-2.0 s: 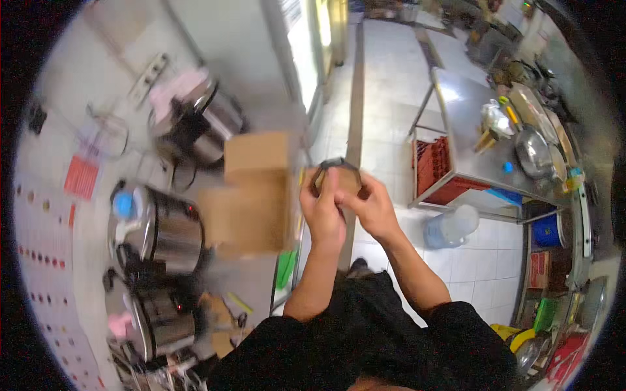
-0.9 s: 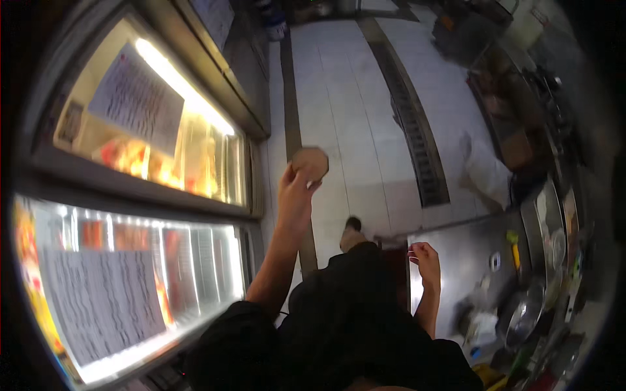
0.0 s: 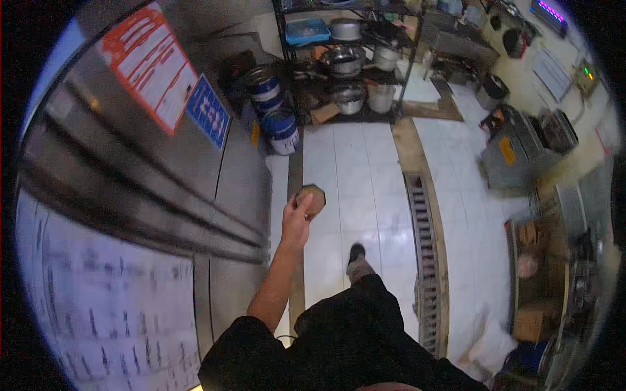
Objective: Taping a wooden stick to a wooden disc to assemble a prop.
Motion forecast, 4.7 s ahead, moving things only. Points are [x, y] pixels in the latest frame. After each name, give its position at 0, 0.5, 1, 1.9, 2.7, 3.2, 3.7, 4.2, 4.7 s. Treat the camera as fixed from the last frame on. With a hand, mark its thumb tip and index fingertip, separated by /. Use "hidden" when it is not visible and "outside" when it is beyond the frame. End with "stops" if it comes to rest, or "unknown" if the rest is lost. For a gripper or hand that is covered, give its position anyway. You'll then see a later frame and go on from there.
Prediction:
cardboard disc with black taped rim: [311, 200] [282, 142] [306, 51] [297, 42] hidden hidden hidden hidden hidden
left hand: [310, 200]/[307, 195] [278, 139]/[276, 139] [307, 48]/[308, 49] [299, 40]/[299, 40] [303, 38]/[301, 38] [311, 40]/[309, 39] [300, 41]/[297, 41] [305, 27]/[305, 29] [311, 25]/[311, 24]
right hand: [397, 317]/[397, 319] [413, 192]/[414, 194] [324, 28]/[324, 27] [313, 43]/[313, 42] [323, 35]/[321, 32] [322, 42]/[319, 42] [325, 46]/[322, 43] [318, 30]/[317, 29] [313, 32]/[310, 30]

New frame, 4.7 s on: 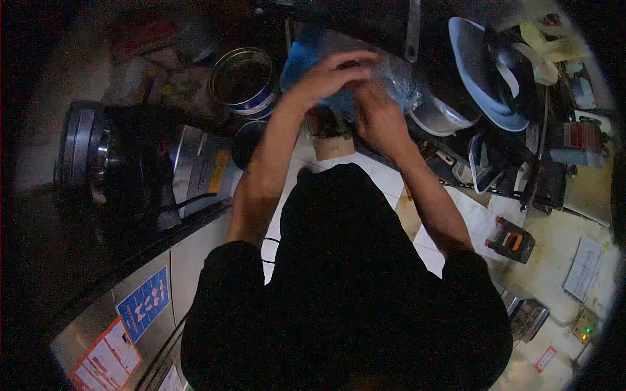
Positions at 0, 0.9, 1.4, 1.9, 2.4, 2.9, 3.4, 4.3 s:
cardboard disc with black taped rim: hidden hidden hidden hidden hidden [338, 161] [224, 289] hidden
bunch of wooden skewers: hidden hidden hidden hidden [382, 83] [351, 144] [232, 270] outside
clear plastic bag: [377, 80] [368, 76] [366, 79] [364, 77] [369, 79] [359, 73] [359, 73] hidden
left hand: [367, 76]/[372, 61] [363, 86]/[372, 77] [359, 95]/[360, 79] [361, 103]/[354, 91] [357, 96]/[359, 87] [335, 133]/[350, 121] [219, 280]/[229, 271] outside
right hand: [359, 103]/[356, 88] [375, 85]/[377, 73] [370, 85]/[371, 73] [376, 79]/[370, 65] [397, 101]/[404, 102] [391, 165]/[387, 178] [278, 264]/[288, 269] outside

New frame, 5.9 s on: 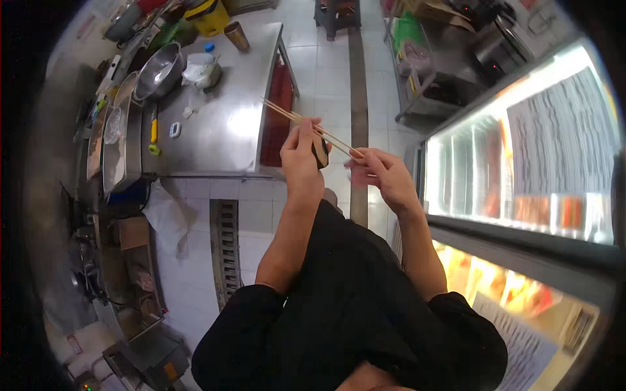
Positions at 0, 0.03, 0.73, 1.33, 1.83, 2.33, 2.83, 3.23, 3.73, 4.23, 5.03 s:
cardboard disc with black taped rim: [320, 150] [319, 135] outside outside outside outside outside outside stops
bunch of wooden skewers: [315, 129] [314, 116] outside outside outside outside outside outside stops
left hand: [302, 129]/[318, 131] [302, 110]/[317, 112] outside outside outside outside outside outside outside stops
right hand: [366, 164]/[359, 160] [364, 143]/[356, 144] outside outside outside outside outside outside outside stops

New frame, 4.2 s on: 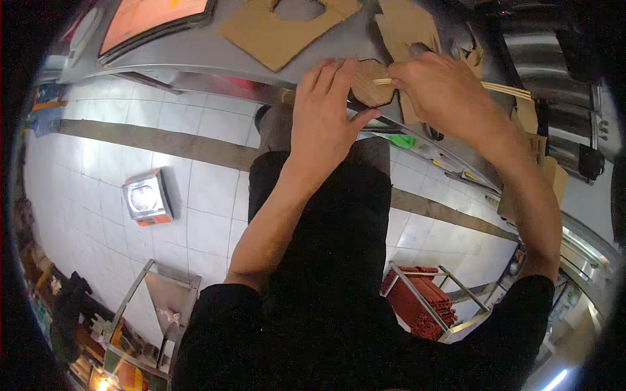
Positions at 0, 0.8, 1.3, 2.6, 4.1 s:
cardboard disc with black taped rim: [372, 83] [373, 80] [375, 80] [376, 80] [386, 120]
bunch of wooden skewers: [452, 85] [454, 80] [455, 70] [448, 62] [418, 152]
left hand: [374, 114]/[357, 58] [376, 110]/[362, 76] [379, 109]/[364, 77] [375, 111]/[364, 79] [380, 140]/[370, 115]
right hand: [405, 82]/[408, 79] [398, 78]/[406, 73] [393, 78]/[396, 69] [397, 76]/[391, 67] [411, 160]/[414, 141]

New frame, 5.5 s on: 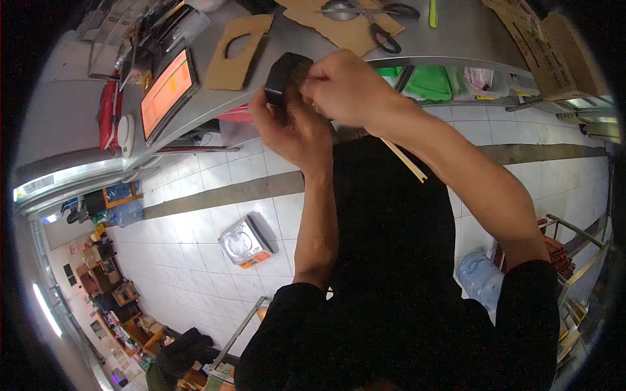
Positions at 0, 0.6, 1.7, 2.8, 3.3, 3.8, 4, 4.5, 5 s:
cardboard disc with black taped rim: [290, 80] [291, 75] [220, 69] [287, 76] [300, 73] [315, 103] [335, 145] [342, 167] [347, 174]
bunch of wooden skewers: [381, 140] hidden [274, 62] [257, 37] stops
black-handled scissors: [372, 18] [372, 18] [372, 18] [372, 18] [362, 8] [371, 132] [378, 171] [359, 178] [378, 192]
left hand: [292, 87]/[273, 82] [294, 83]/[278, 75] [227, 73]/[216, 72] [283, 85]/[285, 79] [299, 83]/[298, 75] [312, 112]/[313, 104] [332, 148]/[332, 143] [340, 174]/[339, 169] [345, 180]/[339, 176]
right hand: [307, 89]/[316, 93] [307, 90]/[312, 91] [271, 58]/[282, 65] [368, 23]/[374, 3] [371, 14]/[375, 3] [367, 129]/[367, 125] [370, 173]/[373, 170] [357, 182]/[361, 179] [361, 184]/[362, 181]

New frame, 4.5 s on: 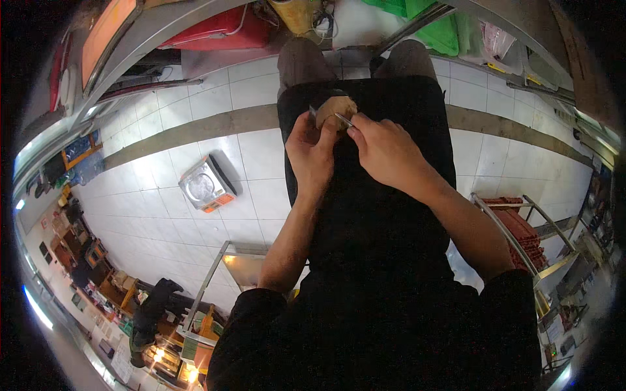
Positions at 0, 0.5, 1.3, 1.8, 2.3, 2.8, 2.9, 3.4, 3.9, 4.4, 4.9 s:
cardboard disc with black taped rim: [335, 110] [337, 119] [335, 122] [340, 120] [339, 120] [338, 119] [337, 120] [235, 65] [228, 78] [196, 50] [281, 41]
bunch of wooden skewers: outside outside outside outside outside outside outside outside outside outside [327, 59]
black-handled scissors: [357, 129] [376, 149] [388, 169] [389, 168] [390, 167] [391, 166] [386, 160] outside hidden hidden hidden
left hand: [331, 120]/[329, 113] [333, 127]/[326, 120] [335, 129]/[329, 117] [337, 128]/[329, 117] [337, 129]/[330, 117] [339, 131]/[332, 118] [339, 130]/[332, 115] [240, 76]/[240, 63] [223, 89]/[228, 71] [189, 64]/[198, 45] [280, 49]/[282, 42]
right hand: [353, 134]/[357, 129] [355, 135]/[355, 130] [348, 131]/[351, 141] [348, 128]/[352, 136] [352, 132]/[356, 129] [344, 122]/[353, 132] [345, 121]/[352, 137] outside outside outside [354, 80]/[346, 60]

